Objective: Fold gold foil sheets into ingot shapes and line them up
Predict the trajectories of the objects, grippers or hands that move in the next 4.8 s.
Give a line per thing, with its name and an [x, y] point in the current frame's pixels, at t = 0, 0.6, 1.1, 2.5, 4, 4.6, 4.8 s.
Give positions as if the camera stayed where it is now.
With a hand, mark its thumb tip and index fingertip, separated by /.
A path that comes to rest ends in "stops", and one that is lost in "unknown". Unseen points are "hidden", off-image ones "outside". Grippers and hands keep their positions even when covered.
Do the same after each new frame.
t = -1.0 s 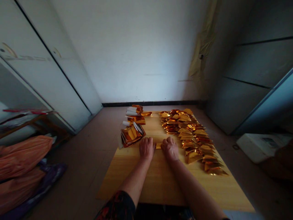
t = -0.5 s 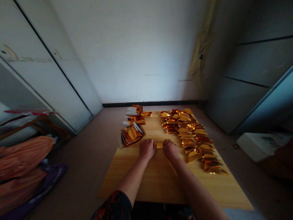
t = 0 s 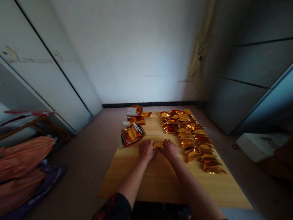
left hand: [156, 147]/[152, 145] [152, 148]/[152, 146] [151, 148]/[153, 142] [152, 150]/[152, 150] [152, 151]/[155, 151] [152, 149]/[154, 150] [152, 147]/[154, 148]
right hand: [161, 147]/[164, 145] [168, 147]/[165, 146] [167, 146]/[165, 143] [169, 148]/[166, 148] [166, 150]/[162, 149] [164, 147]/[163, 148] [164, 145]/[163, 147]

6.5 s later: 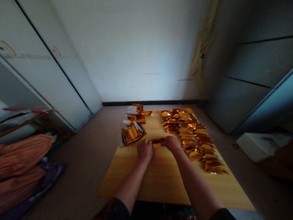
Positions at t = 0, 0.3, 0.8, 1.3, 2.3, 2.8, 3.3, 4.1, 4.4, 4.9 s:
left hand: [151, 145]/[150, 145] [152, 145]/[152, 143] [154, 145]/[155, 146] [155, 149]/[157, 146] [155, 150]/[158, 146] [154, 151]/[157, 146] [153, 152]/[157, 145] [154, 150]/[155, 152] [153, 150]/[154, 150] [150, 150]/[154, 145]
right hand: [162, 143]/[165, 142] [162, 143]/[165, 142] [163, 142]/[165, 140] [163, 142]/[161, 142] [160, 146]/[163, 143] [168, 143]/[166, 142] [167, 147]/[164, 146] [166, 148]/[165, 140] [168, 149]/[164, 146] [169, 151]/[163, 148]

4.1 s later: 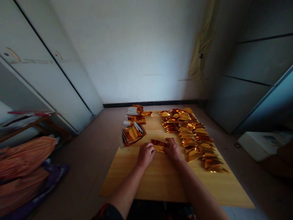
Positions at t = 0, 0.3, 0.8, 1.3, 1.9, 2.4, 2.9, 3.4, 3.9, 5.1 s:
gold foil sheet with white back: [159, 146] [159, 146] [158, 146] [159, 153] [159, 152] [159, 149] stops
left hand: [154, 150]/[155, 152] [153, 150]/[154, 150] [151, 150]/[154, 145] [150, 158]/[156, 155] [151, 160]/[157, 150] [151, 155]/[155, 143] [153, 148]/[156, 143] [154, 148]/[155, 143] [157, 149]/[160, 150] [154, 151]/[158, 144]
right hand: [166, 148]/[165, 140] [168, 149]/[164, 146] [169, 151]/[163, 148] [168, 155]/[164, 156] [166, 152]/[164, 149] [164, 149]/[163, 150] [164, 148]/[164, 148] [165, 148]/[166, 146] [168, 147]/[166, 147] [165, 151]/[163, 148]

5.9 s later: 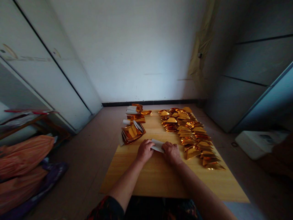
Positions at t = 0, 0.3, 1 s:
left hand: [151, 148]/[156, 146] [149, 152]/[155, 150] [152, 159]/[156, 150]
right hand: [165, 151]/[163, 150] [164, 151]/[162, 152] [153, 159]/[153, 151]

